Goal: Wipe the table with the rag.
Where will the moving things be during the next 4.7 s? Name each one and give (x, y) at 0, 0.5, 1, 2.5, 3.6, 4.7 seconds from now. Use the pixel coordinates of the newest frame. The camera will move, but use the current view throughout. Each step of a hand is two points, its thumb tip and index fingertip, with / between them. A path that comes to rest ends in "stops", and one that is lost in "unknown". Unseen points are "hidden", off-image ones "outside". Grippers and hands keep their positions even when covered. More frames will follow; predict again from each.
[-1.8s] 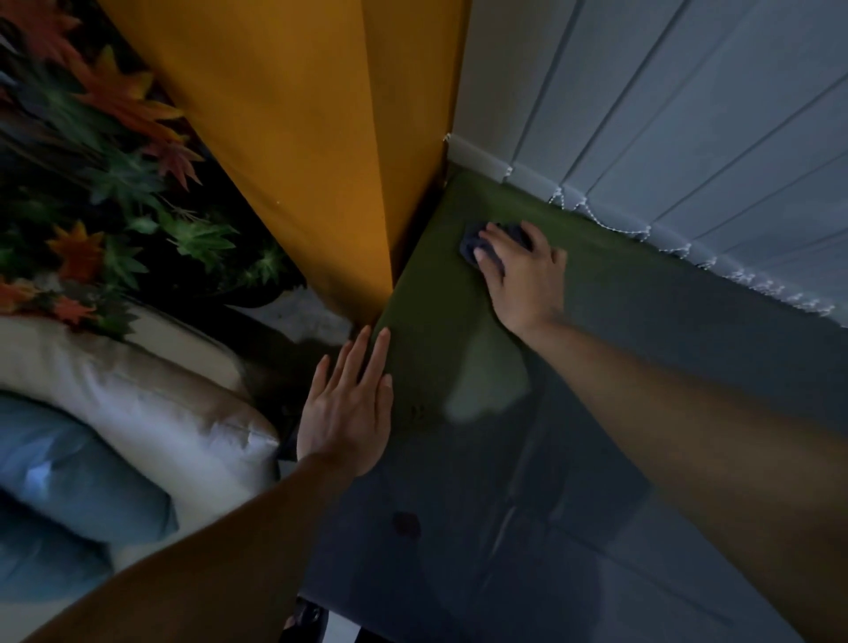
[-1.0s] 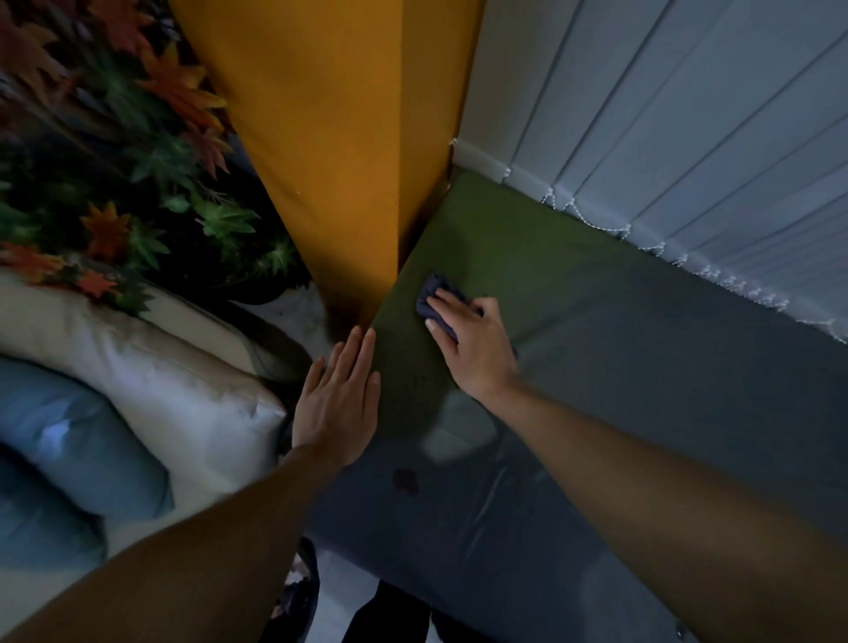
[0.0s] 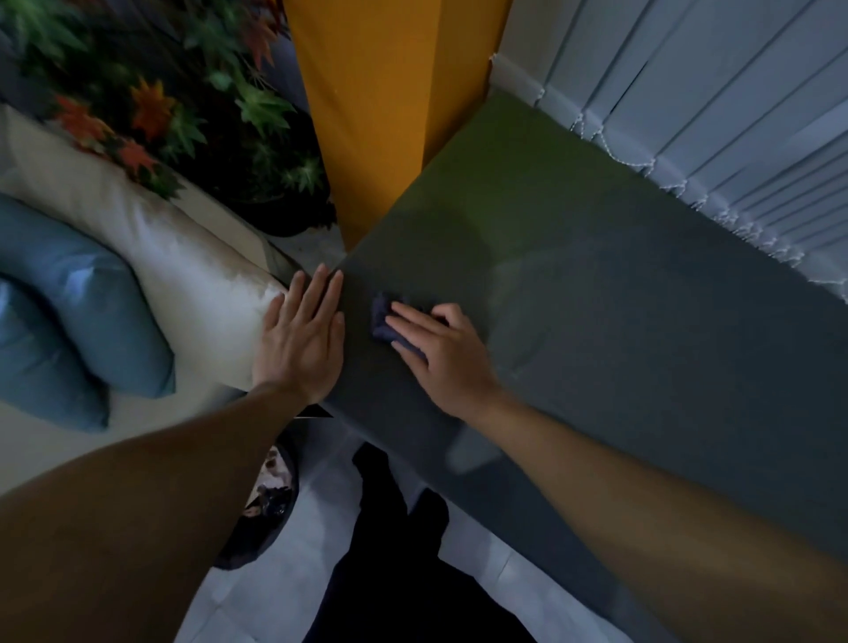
dark blue rag: (396, 321) (421, 305) (475, 314) (581, 180) (570, 262) (551, 366)
left hand: (338, 312)/(332, 274) (339, 310)/(334, 270) (367, 316)/(370, 275) (489, 262)/(488, 221) (490, 263)/(487, 225) (474, 348)/(479, 306)
right hand: (397, 338)/(393, 314) (423, 320)/(419, 298) (472, 329)/(474, 308) (572, 184)/(572, 172) (569, 278)/(561, 260) (547, 385)/(548, 360)

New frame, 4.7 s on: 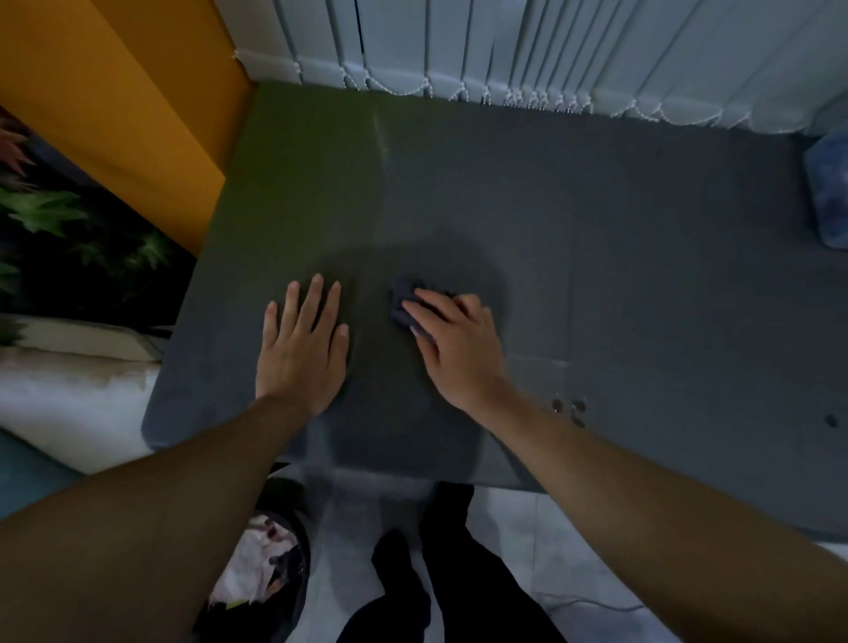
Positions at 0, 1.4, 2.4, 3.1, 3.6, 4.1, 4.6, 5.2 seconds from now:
dark blue rag: (415, 305) (598, 321) (592, 217) (638, 139) (559, 157) (496, 147) (568, 151) (541, 211)
left hand: (340, 326)/(329, 286) (491, 275)/(492, 233) (517, 220)/(513, 180) (513, 223)/(510, 184) (511, 224)/(500, 177) (456, 217)/(455, 182) (457, 219)/(457, 183) (472, 228)/(473, 190)
right hand: (419, 324)/(412, 301) (575, 346)/(588, 318) (587, 234)/(586, 212) (633, 152)/(638, 136) (554, 170)/(550, 152) (497, 164)/(492, 144) (564, 167)/(565, 148) (536, 229)/(533, 205)

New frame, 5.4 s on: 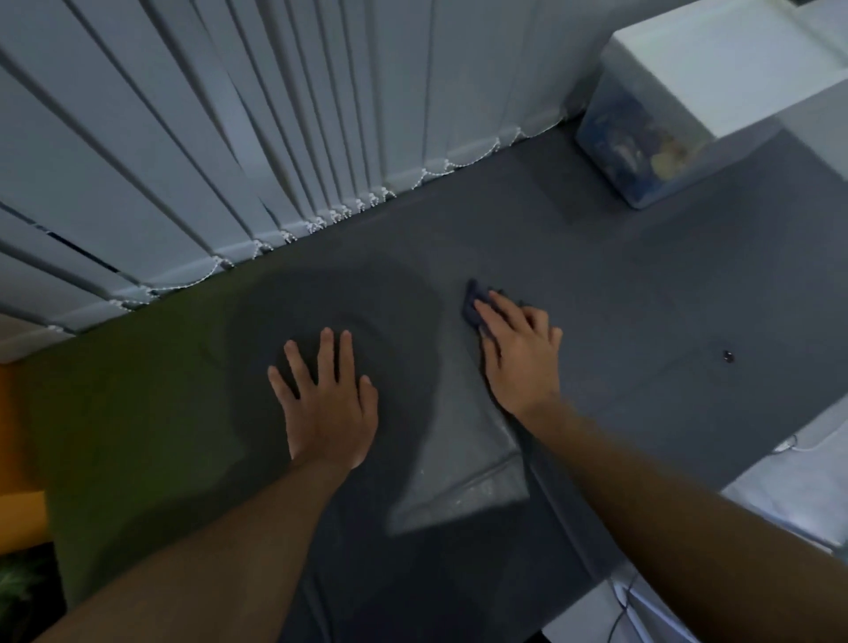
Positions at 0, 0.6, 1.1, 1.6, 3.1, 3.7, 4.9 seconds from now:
dark blue rag: (486, 308) (529, 388) (622, 365) (744, 325) (629, 248) (577, 237) (792, 276)
left hand: (362, 380)/(338, 339) (463, 362)/(457, 315) (552, 342)/(545, 299) (597, 333)/(584, 288) (595, 334)/(572, 283) (573, 328)/(553, 280) (694, 306)/(677, 262)
right hand: (486, 330)/(479, 302) (531, 416)/(518, 384) (623, 390)/(613, 357) (735, 343)/(738, 318) (632, 263)/(623, 244) (582, 258)/(568, 239) (795, 295)/(789, 271)

